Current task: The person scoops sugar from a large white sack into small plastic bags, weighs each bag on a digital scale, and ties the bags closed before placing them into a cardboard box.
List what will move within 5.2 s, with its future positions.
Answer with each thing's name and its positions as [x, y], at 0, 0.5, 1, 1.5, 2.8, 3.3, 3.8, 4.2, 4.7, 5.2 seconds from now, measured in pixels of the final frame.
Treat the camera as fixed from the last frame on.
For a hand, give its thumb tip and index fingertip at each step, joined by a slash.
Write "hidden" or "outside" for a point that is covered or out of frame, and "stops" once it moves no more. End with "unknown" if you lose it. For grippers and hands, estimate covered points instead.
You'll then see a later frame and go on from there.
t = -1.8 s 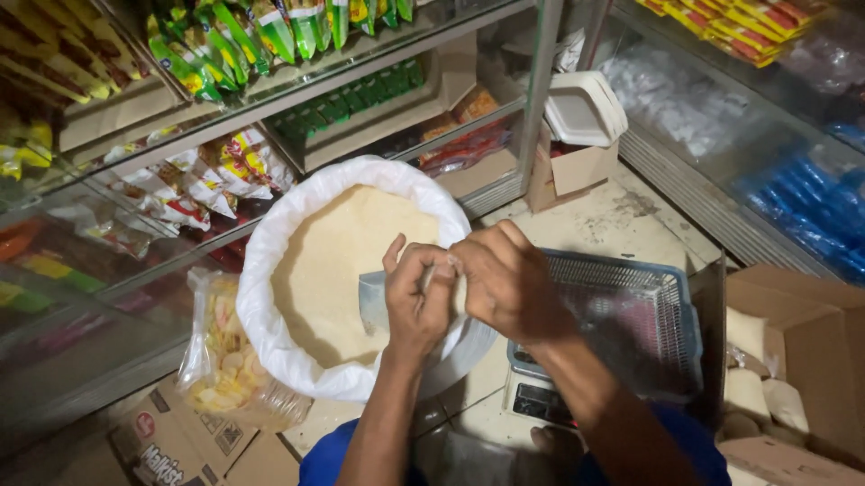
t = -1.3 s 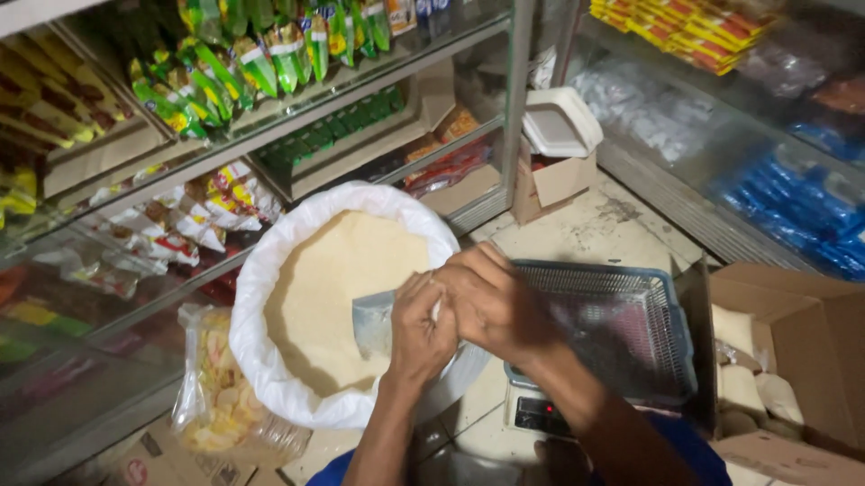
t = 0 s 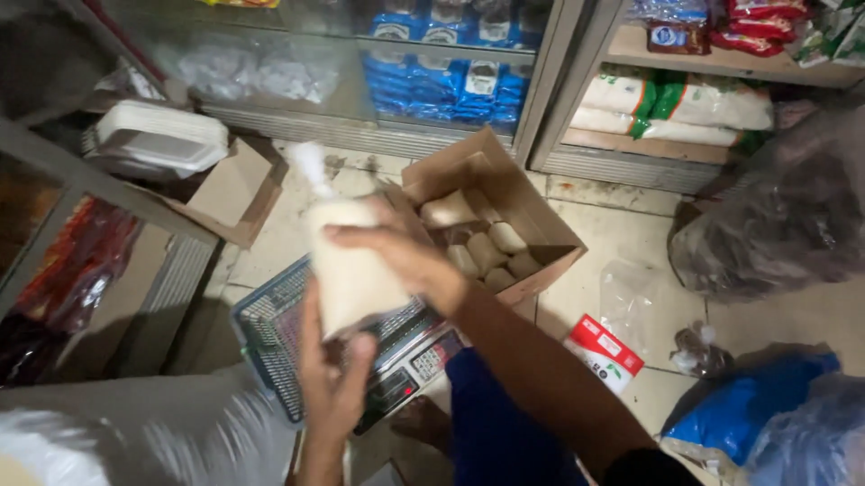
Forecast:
filled, tied plastic bag of sugar: [355, 265] [488, 192] [487, 195] [471, 214] stops
open clear plastic bag: hidden hidden hidden hidden outside outside outside outside [208, 459] outside
left hand: [366, 338]/[316, 279] [395, 315]/[384, 297] [350, 415]/[341, 396] outside outside outside outside outside outside/[181, 453] outside
right hand: [330, 236]/[324, 214] [480, 187]/[496, 176] [491, 238]/[474, 215] [361, 280]/[361, 270] outside outside outside outside [154, 420]/[128, 405] outside

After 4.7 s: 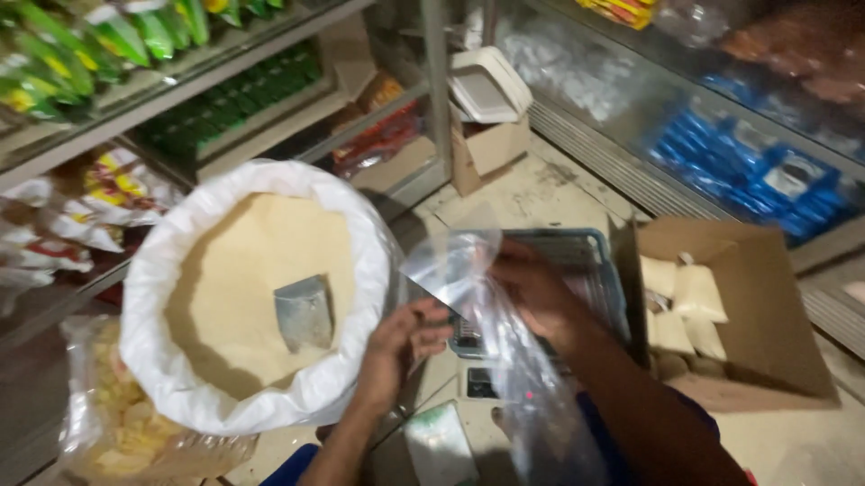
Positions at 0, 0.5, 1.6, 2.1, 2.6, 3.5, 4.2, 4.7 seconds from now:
open clear plastic bag: [493, 324] [425, 336] [398, 286] [403, 269] [421, 282] [395, 286] [382, 264] [383, 272]
left hand: [419, 325]/[435, 308] [377, 294]/[379, 279] [411, 286]/[395, 304] [401, 282]/[399, 288] [412, 289]/[410, 271] [375, 280]/[382, 296] [349, 276]/[336, 276] [380, 299]/[374, 264]
right hand: [484, 273]/[467, 252] [418, 309]/[400, 306] [420, 307]/[414, 290] [436, 282]/[434, 276] [434, 274]/[423, 267] [419, 298]/[426, 275] [412, 303]/[407, 306] [411, 270]/[401, 259]

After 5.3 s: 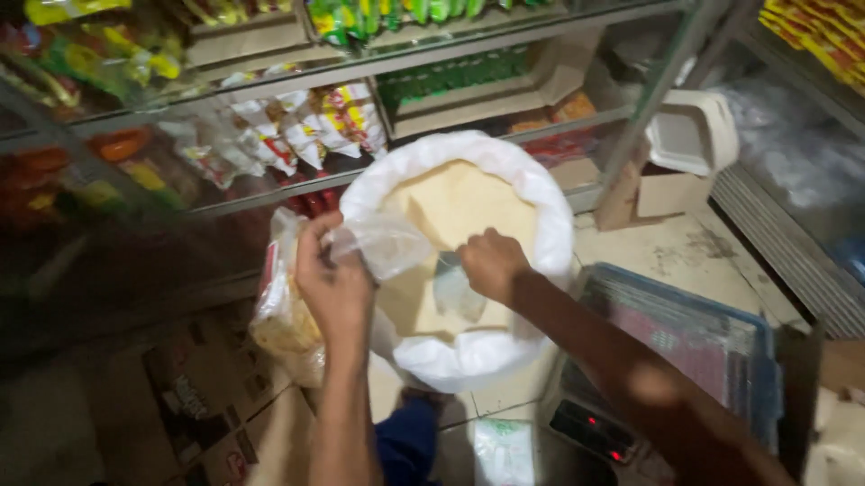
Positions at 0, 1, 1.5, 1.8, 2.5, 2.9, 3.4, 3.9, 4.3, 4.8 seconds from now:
open clear plastic bag: [383, 244] [369, 235] [368, 223] [391, 242] [460, 259] [463, 254] [430, 246] [398, 236] [392, 239] [387, 242]
metal scoop: [457, 283] [455, 265] [445, 275] [470, 258] [504, 214] [465, 194] [425, 163] [495, 182] [482, 200] [462, 222]
left hand: [346, 246]/[346, 206] [343, 228]/[329, 225] [336, 208]/[332, 205] [371, 224]/[360, 229] [436, 224]/[438, 235] [430, 206]/[443, 217] [395, 207]/[407, 214] [358, 203]/[371, 204] [358, 211]/[366, 207] [358, 212]/[370, 212]
right hand: [477, 263]/[472, 257] [467, 241]/[472, 239] [462, 268]/[463, 265] [489, 246]/[500, 239] [542, 203]/[561, 196] [496, 175]/[500, 167] [471, 147]/[465, 143] [529, 186]/[528, 183] [509, 201]/[516, 194] [474, 228]/[483, 225]

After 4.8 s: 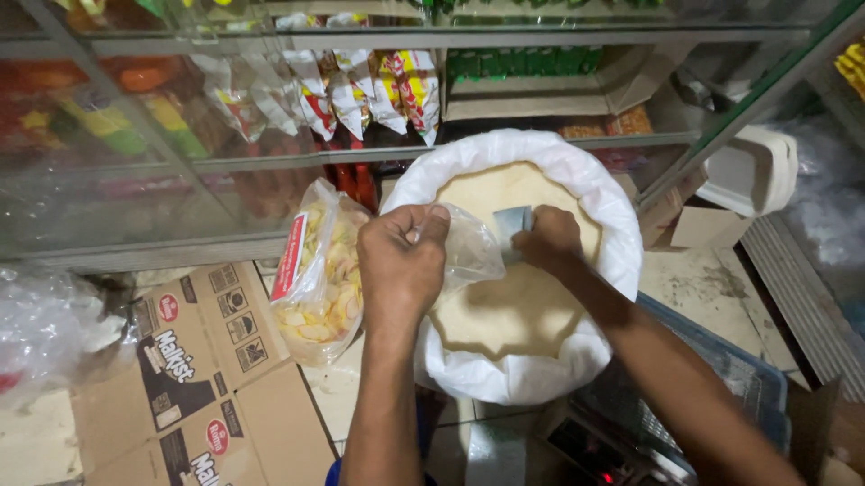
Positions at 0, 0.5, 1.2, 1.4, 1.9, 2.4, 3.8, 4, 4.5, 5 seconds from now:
open clear plastic bag: [466, 251] [493, 254] [513, 284] [516, 269] [487, 262] [464, 245] [504, 288] [503, 287] [484, 254] [475, 240]
metal scoop: [512, 228] [568, 204] [552, 220] [531, 214] [563, 193] [524, 257] [543, 211] [524, 212] [557, 196] [504, 287]
left hand: [440, 212]/[451, 212] [464, 213]/[474, 214] [494, 214]/[508, 221] [493, 216]/[503, 219] [451, 214]/[464, 222] [430, 210]/[445, 208] [482, 217]/[495, 224] [479, 221]/[492, 225] [447, 213]/[461, 216] [436, 205]/[449, 200]
right hand: [523, 236]/[532, 234] [606, 215]/[621, 219] [595, 217]/[607, 211] [568, 204]/[571, 197] [609, 188]/[628, 182] [546, 243]/[549, 244] [586, 211]/[597, 196] [567, 215]/[576, 206] [597, 192]/[616, 182] [525, 274]/[528, 275]

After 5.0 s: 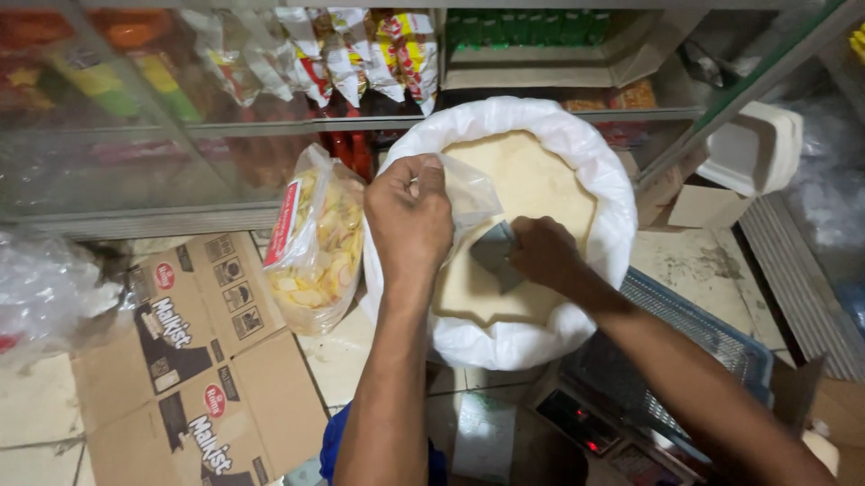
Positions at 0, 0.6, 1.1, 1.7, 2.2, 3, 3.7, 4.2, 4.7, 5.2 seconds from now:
open clear plastic bag: [468, 200] [478, 209] [497, 228] [490, 257] [476, 215] [467, 209] [503, 258] [492, 257] [471, 224] [462, 216]
metal scoop: [497, 255] [527, 239] [583, 177] [496, 167] [523, 221] [518, 251] [555, 183] [510, 173] [525, 219] [497, 249]
left hand: [428, 163]/[442, 160] [441, 165]/[455, 165] [466, 178]/[478, 182] [466, 188]/[469, 180] [436, 172]/[447, 168] [426, 166]/[438, 162] [475, 187]/[488, 188] [465, 190]/[476, 194] [431, 177]/[444, 178] [427, 168]/[438, 164]
right hand: [519, 242]/[522, 244] [556, 232]/[558, 230] [630, 172]/[649, 169] [553, 170]/[550, 163] [554, 209]/[562, 203] [535, 247]/[543, 243] [603, 172]/[608, 167] [561, 170]/[555, 168] [558, 201]/[559, 193] [524, 234]/[526, 237]

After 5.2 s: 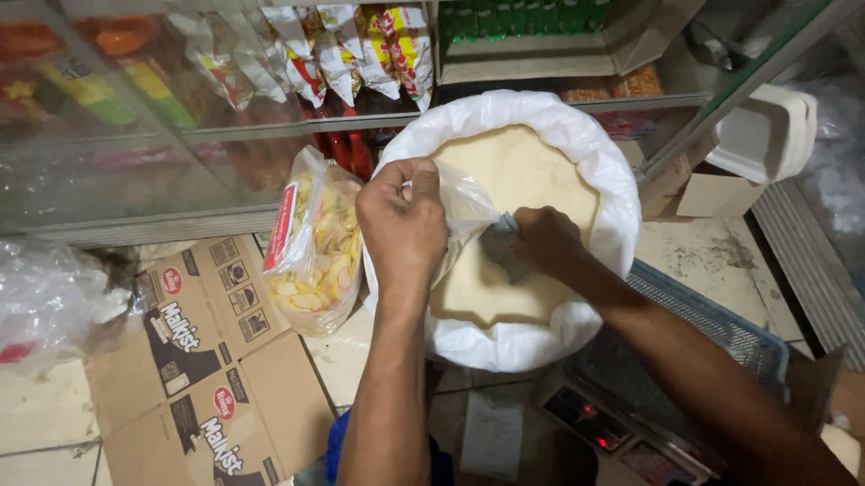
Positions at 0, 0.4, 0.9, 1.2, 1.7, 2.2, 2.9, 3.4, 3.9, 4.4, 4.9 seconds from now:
open clear plastic bag: [462, 216] [470, 221] [492, 243] [489, 268] [475, 258] [455, 219] [475, 234] [501, 266] [512, 262] [474, 236] [449, 222]
metal scoop: [503, 247] [531, 240] [569, 172] [518, 184] [514, 154] [498, 254] [552, 237] [566, 179] [534, 166] [565, 171] [509, 248]
left hand: [424, 168]/[436, 164] [424, 174]/[436, 171] [455, 181]/[469, 184] [464, 190]/[477, 193] [447, 196]/[457, 205] [406, 175]/[418, 171] [429, 173]/[438, 172] [474, 187]/[487, 188] [500, 193]/[508, 187] [445, 178]/[452, 179] [405, 172]/[415, 167]
right hand: [530, 231]/[532, 234] [556, 231]/[562, 222] [625, 166]/[637, 158] [562, 173]/[570, 176] [565, 161]/[565, 150] [529, 232]/[533, 237] [584, 210]/[590, 219] [621, 170]/[641, 165] [580, 167]/[574, 159] [607, 166]/[626, 140] [534, 233]/[538, 231]

